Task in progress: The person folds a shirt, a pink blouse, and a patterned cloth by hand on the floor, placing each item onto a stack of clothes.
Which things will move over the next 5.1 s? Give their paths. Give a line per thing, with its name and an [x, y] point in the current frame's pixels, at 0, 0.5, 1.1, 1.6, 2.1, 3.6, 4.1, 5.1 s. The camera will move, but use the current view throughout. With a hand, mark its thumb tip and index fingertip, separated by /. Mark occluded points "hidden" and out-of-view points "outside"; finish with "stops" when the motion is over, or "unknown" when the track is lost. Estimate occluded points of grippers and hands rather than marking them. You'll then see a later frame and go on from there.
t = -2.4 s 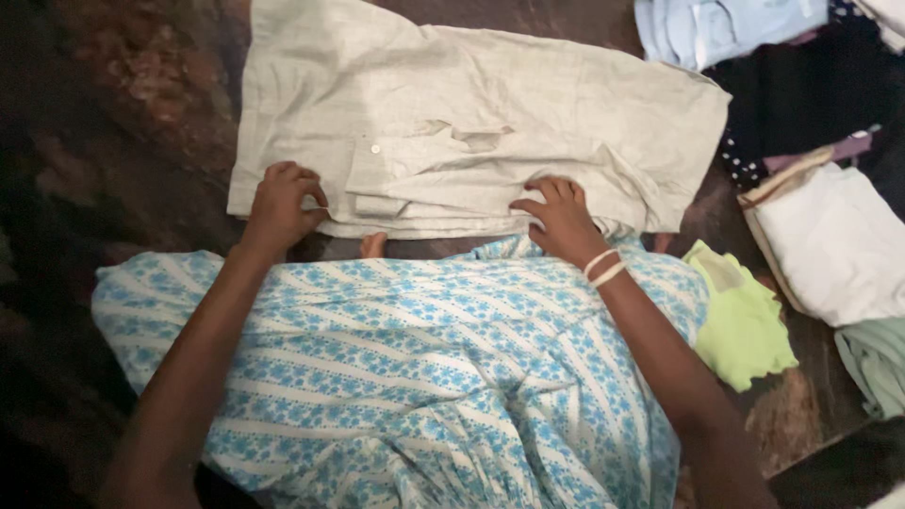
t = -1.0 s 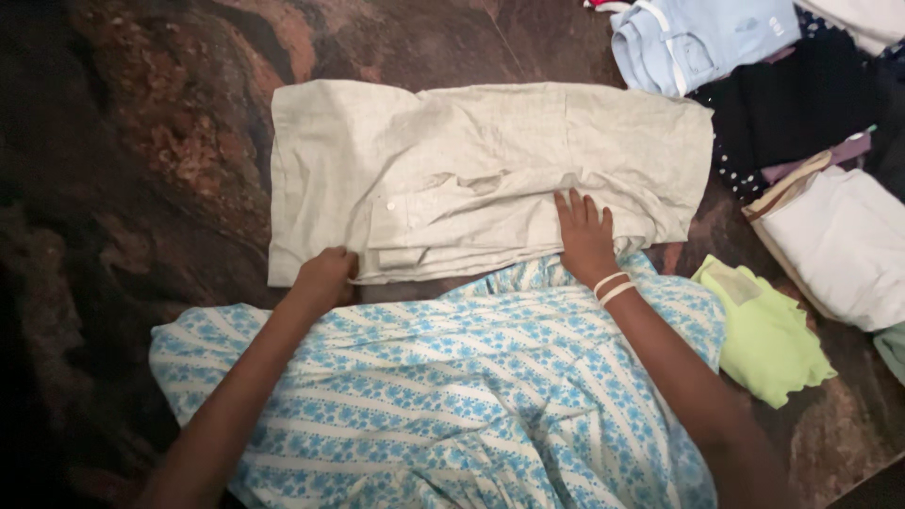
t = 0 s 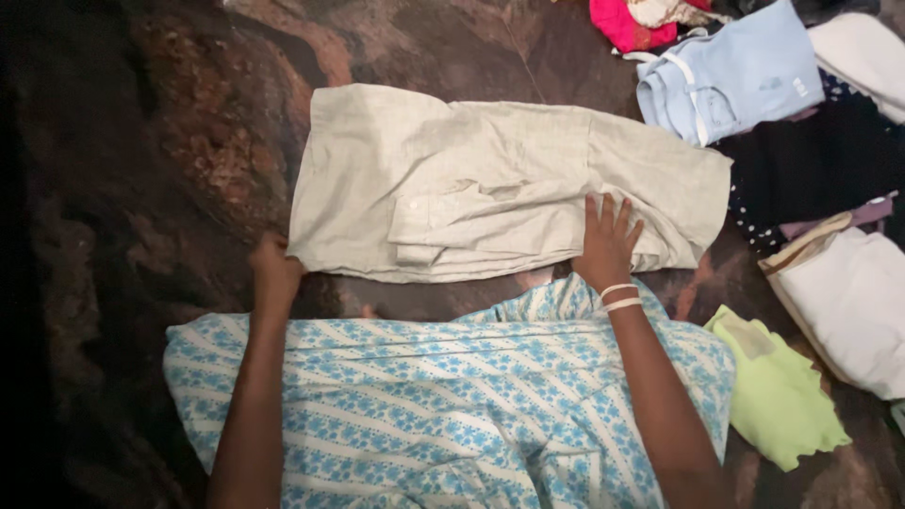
beige collared shirt: [502, 187] [503, 192] [504, 196] [490, 195] [495, 192] [455, 210] [450, 208] [468, 224]
left hand: [288, 257]/[284, 241] [287, 290]/[283, 286] [423, 126]/[407, 94] [351, 133]/[319, 110] [530, 280]/[533, 230] [480, 222]/[511, 214] [478, 217]/[508, 209] [618, 239]/[603, 220]
right hand: [580, 258]/[593, 198] [576, 261]/[582, 206] [592, 258]/[579, 208] [579, 257]/[576, 201] [603, 243]/[609, 201] [568, 188]/[583, 174] [549, 194]/[547, 202] [529, 270]/[547, 201]

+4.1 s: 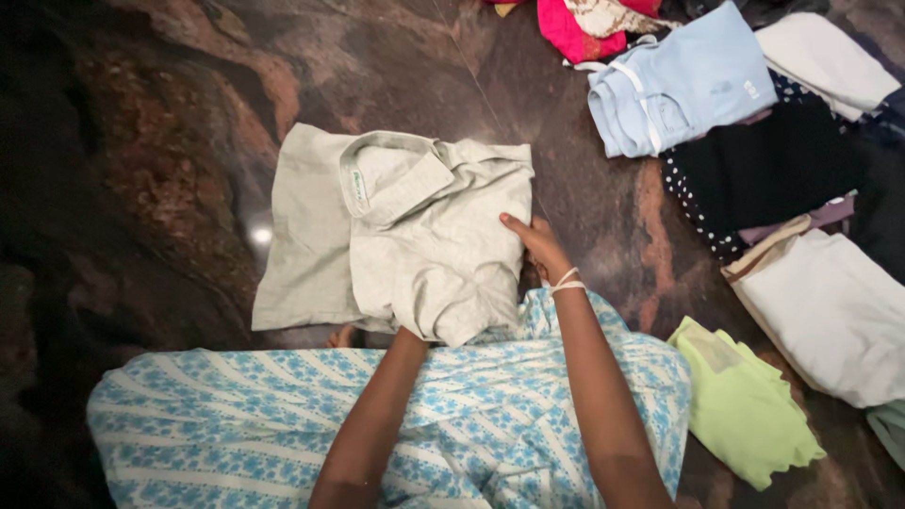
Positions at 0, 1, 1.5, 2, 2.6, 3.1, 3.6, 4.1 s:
beige collared shirt: [403, 238] [422, 252] [450, 238] [449, 230] [427, 229] [433, 242] [456, 239] [454, 237]
left hand: [427, 247]/[459, 236] [573, 259]/[560, 240] [495, 266]/[495, 249] [414, 263]/[402, 229] [384, 261]/[366, 244] [325, 242]/[321, 222] [319, 257]/[284, 246] [303, 230]/[297, 229]
right hand: [503, 217]/[504, 224] [484, 296]/[498, 226] [651, 210]/[632, 220] [540, 200]/[546, 179] [522, 273]/[526, 220] [556, 241]/[557, 235] [568, 224]/[569, 232] [562, 227]/[573, 250]

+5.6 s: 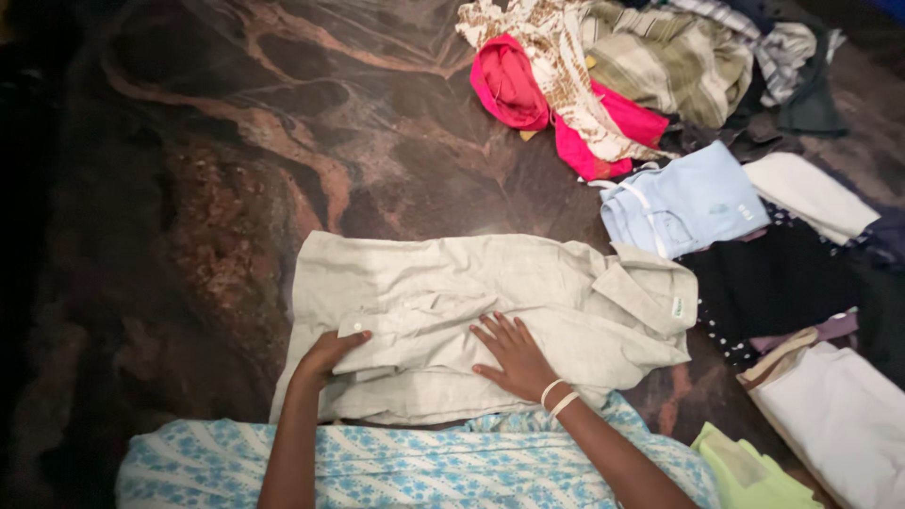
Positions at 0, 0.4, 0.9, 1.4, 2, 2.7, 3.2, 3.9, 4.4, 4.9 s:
beige collared shirt: [481, 328] [481, 331] [472, 326] [484, 332] [474, 332] [458, 329] [417, 333] [473, 319] [484, 326] [440, 305]
left hand: [368, 335]/[358, 337] [373, 324]/[344, 316] [390, 337]/[397, 342] [374, 324]/[377, 329] [390, 311]/[391, 304] [349, 333]/[351, 332] [284, 321]/[267, 312] [566, 217]/[585, 205] [753, 252]/[778, 244] [337, 165]/[342, 153]
right hand: [475, 366]/[475, 324] [504, 384]/[485, 344] [523, 363]/[500, 328] [573, 354]/[554, 332] [623, 353]/[679, 324] [632, 338]/[659, 319] [664, 323]/[668, 322] [587, 351]/[614, 307] [681, 325]/[693, 300] [601, 330]/[594, 304]

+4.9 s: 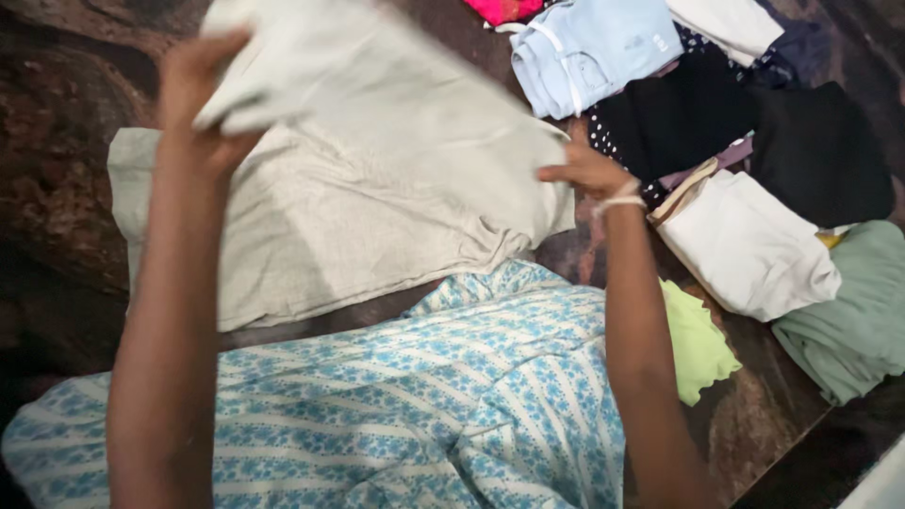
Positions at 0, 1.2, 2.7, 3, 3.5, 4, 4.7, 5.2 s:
beige collared shirt: [361, 177] [341, 221] [351, 214] [363, 211] [361, 211] [358, 214] [352, 204] [352, 205]
left hand: [174, 2]/outside [504, 240]/[489, 235] [496, 230]/[478, 213] [505, 258]/[502, 248] [507, 277]/[493, 270] [479, 262]/[459, 267] [448, 282]/[439, 246] [457, 281]/[444, 244]
right hand: [539, 178]/[532, 151] [527, 192]/[525, 190] [499, 192]/[499, 186] [516, 168]/[519, 173] [512, 165]/[519, 170] [486, 197]/[493, 182] [368, 238]/[369, 181] [336, 203]/[324, 183]

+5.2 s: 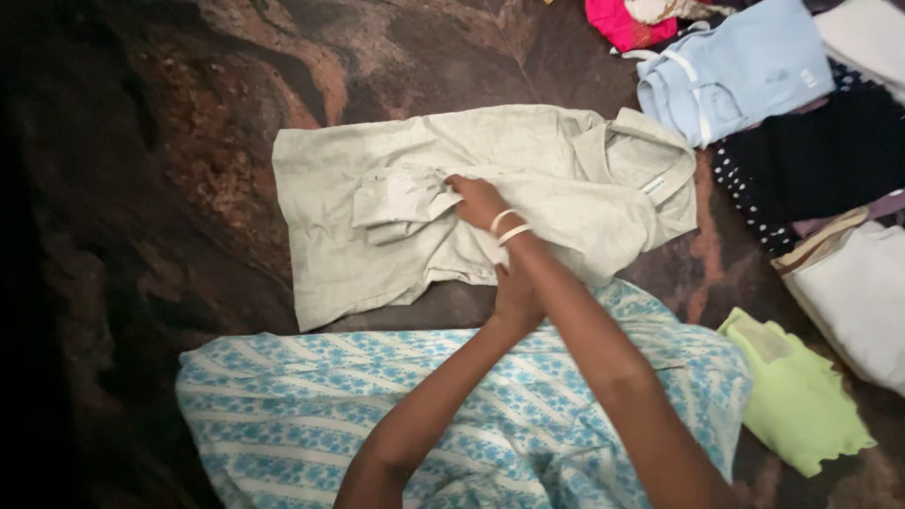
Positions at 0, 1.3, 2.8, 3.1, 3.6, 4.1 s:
beige collared shirt: [474, 205] [533, 225] [495, 214] [479, 214] [493, 207] [506, 221]
left hand: [560, 297]/[554, 259] [626, 323]/[632, 276] [587, 286]/[588, 243] [582, 286]/[579, 241] [524, 227]/[509, 191] [583, 280]/[570, 223]
right hand: [458, 201]/[450, 180] [748, 244]/[735, 208] [761, 111]/[779, 112] [682, 191]/[716, 173] [676, 235]/[697, 224] [686, 227]/[703, 232]

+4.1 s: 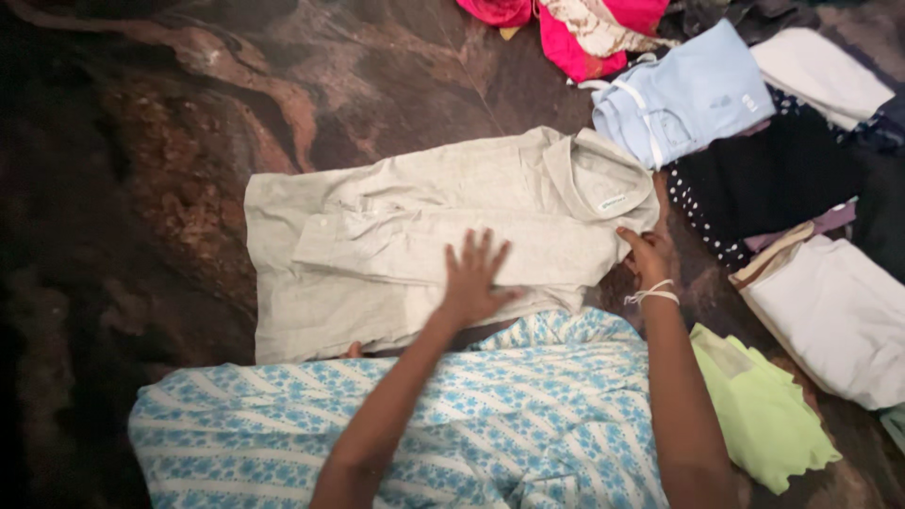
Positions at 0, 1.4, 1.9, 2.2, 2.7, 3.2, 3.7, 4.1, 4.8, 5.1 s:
beige collared shirt: [445, 243] [398, 248] [403, 253] [399, 239] [399, 242] [396, 249] [396, 249] [396, 249] [462, 218] [482, 208]
left hand: [525, 292]/[507, 239] [389, 201]/[427, 197] [431, 229]/[421, 211] [433, 223]/[385, 203] [509, 290]/[485, 240] [502, 293]/[483, 245] [503, 300]/[481, 254] [509, 317]/[484, 264] [524, 296]/[501, 239] [437, 216]/[451, 210]
right hand: [618, 231]/[635, 234] [474, 314]/[461, 280] [477, 313]/[475, 258] [527, 245]/[547, 239] [515, 246]/[526, 239] [545, 243]/[547, 207] [542, 276]/[539, 247] [548, 237]/[543, 205] [581, 238]/[594, 206] [558, 236]/[546, 223]

